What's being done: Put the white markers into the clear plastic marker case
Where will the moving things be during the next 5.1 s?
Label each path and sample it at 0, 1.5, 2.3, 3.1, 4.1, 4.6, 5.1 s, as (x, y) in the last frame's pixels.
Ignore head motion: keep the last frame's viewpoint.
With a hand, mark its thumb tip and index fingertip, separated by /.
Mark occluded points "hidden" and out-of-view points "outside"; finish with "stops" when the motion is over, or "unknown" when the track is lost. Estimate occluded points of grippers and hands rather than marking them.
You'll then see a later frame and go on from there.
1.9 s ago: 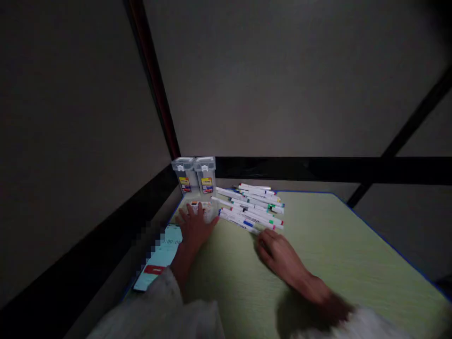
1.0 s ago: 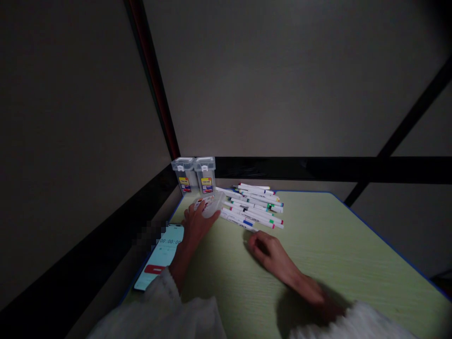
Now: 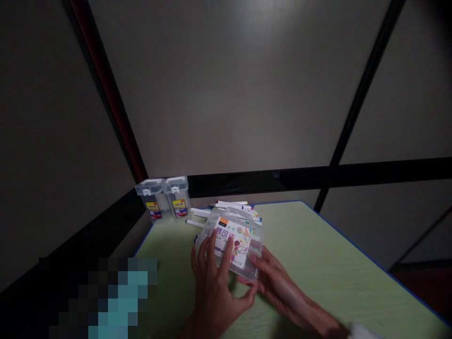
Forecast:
clear plastic marker case: (231, 244) (247, 264) (254, 265) (256, 268) (259, 262) (244, 237) (247, 246)
left hand: (246, 284)/(234, 242) (233, 262)/(224, 247) (239, 267)/(230, 247) (242, 267)/(233, 255) (246, 280)/(239, 254) (254, 291)/(255, 259) (230, 251)/(225, 243)
right hand: (248, 255)/(243, 239) (265, 250)/(259, 234) (277, 243)/(271, 241) (275, 241)/(272, 239) (273, 251)/(277, 239) (257, 274)/(249, 253) (274, 243)/(270, 229)

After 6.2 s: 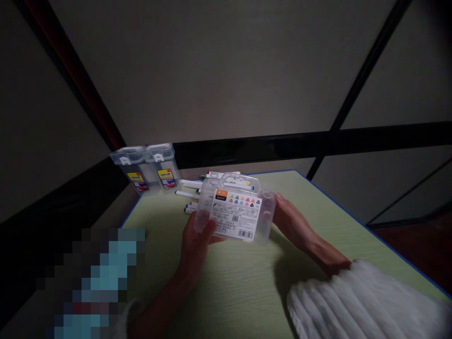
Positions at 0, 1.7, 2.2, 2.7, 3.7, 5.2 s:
clear plastic marker case: (235, 209) (234, 214) (237, 229) (234, 248) (238, 255) (241, 255)
right hand: (273, 193)/(255, 203) (264, 229)/(254, 205) (271, 200)/(265, 185) (266, 212)/(259, 202) (270, 225)/(264, 220) (266, 217)/(259, 214)

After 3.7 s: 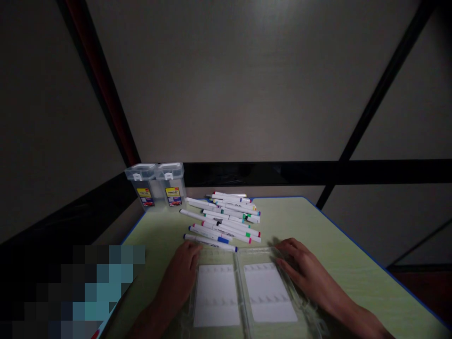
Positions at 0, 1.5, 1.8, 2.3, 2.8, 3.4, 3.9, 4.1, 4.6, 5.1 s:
clear plastic marker case: (242, 294) (245, 294) (244, 295) (244, 295) (244, 295) (244, 295) (244, 295) (244, 295) (244, 295) (251, 295)
long white marker with dark blue ends: (210, 243) (210, 243) (211, 246) (212, 246) (208, 246) (220, 232) (242, 245) (241, 247) (223, 264) (221, 275)
left hand: (200, 253)/(207, 250) (203, 252)/(205, 258) (191, 244)/(197, 246) (185, 248)/(194, 245) (179, 246)/(188, 245) (196, 242)/(199, 237) (214, 256)/(219, 250) (215, 255)/(219, 249) (199, 236)/(195, 236) (200, 237)/(200, 238)
right hand: (278, 259)/(272, 252) (275, 250)/(266, 245) (275, 257)/(268, 255) (275, 260)/(267, 256) (273, 259)/(267, 260) (271, 251)/(261, 237) (275, 239)/(267, 232) (275, 240)/(270, 238) (248, 301)/(242, 286) (263, 314)/(251, 300)

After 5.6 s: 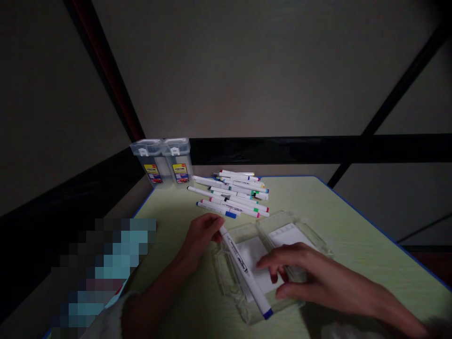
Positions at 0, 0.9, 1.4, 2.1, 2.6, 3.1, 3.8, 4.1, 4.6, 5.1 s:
clear plastic marker case: (268, 263) (274, 259) (274, 259) (274, 259) (275, 260) (275, 258) (270, 254) stops
long white marker with dark blue ends: (244, 268) (243, 276) (243, 277) (245, 273) (261, 226) (309, 199) (304, 201) stops
left hand: (226, 220)/(223, 225) (231, 228)/(228, 232) (231, 230)/(226, 236) (232, 232)/(235, 227) (230, 235)/(230, 218) (224, 238)/(231, 232) (218, 230)/(223, 228) stops
right hand: (278, 287)/(262, 266) outside/(242, 315) outside/(244, 323) outside/(244, 311) (277, 268)/(264, 252) (313, 215)/(306, 210) (312, 217)/(304, 211) (317, 215)/(306, 204) (288, 271)/(263, 259) (235, 214)/(234, 217)

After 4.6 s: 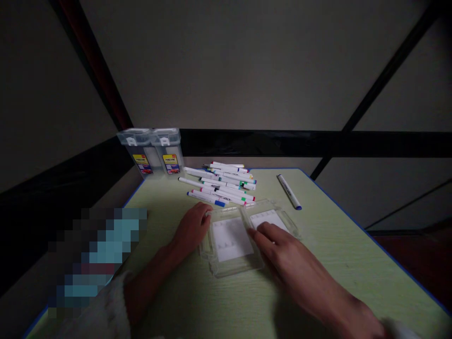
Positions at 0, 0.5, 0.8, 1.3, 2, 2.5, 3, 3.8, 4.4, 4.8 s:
white marker with blue cap: (206, 199) (206, 199) (205, 198) (206, 198) (241, 243) (230, 244) (229, 237) (221, 233) (224, 225) (225, 219)
left hand: (209, 215)/(213, 214) (209, 217)/(215, 215) (209, 218)/(215, 216) (209, 218)/(216, 217) (210, 211)/(214, 211) (233, 238)/(224, 241) (235, 240)/(225, 236) (226, 221)/(215, 197) (227, 221)/(214, 193) (232, 228)/(208, 190)
right hand: (266, 248)/(246, 241) (223, 203)/(222, 206) (220, 204)/(219, 202) (221, 202)/(221, 199) (255, 216)/(257, 223) (241, 216)/(243, 221) (241, 217)/(243, 212) (237, 268)/(248, 260) (232, 258)/(248, 258) (237, 248)/(248, 252)

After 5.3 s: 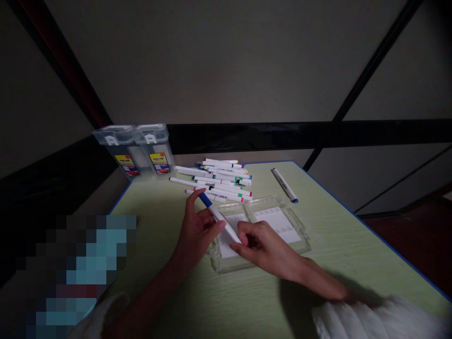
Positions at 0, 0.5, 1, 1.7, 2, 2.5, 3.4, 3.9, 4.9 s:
white marker with blue cap: (220, 219) (218, 220) (218, 226) (222, 241) (221, 242) (219, 244) (219, 245) (216, 244) (215, 240)
left hand: (228, 222)/(206, 191) (219, 212)/(207, 191) (219, 216)/(207, 193) (218, 227)/(218, 210) (217, 228)/(216, 212) (214, 228)/(215, 214) (214, 229)/(214, 215) (213, 224)/(213, 212) (201, 205)/(206, 191)
right hand: (235, 247)/(249, 248) (234, 246)/(240, 245) (227, 268)/(230, 266) (222, 286)/(234, 280) (223, 286)/(233, 278) (225, 284)/(232, 275) (235, 276)/(230, 276) (230, 277)/(224, 271) (227, 271)/(217, 267)

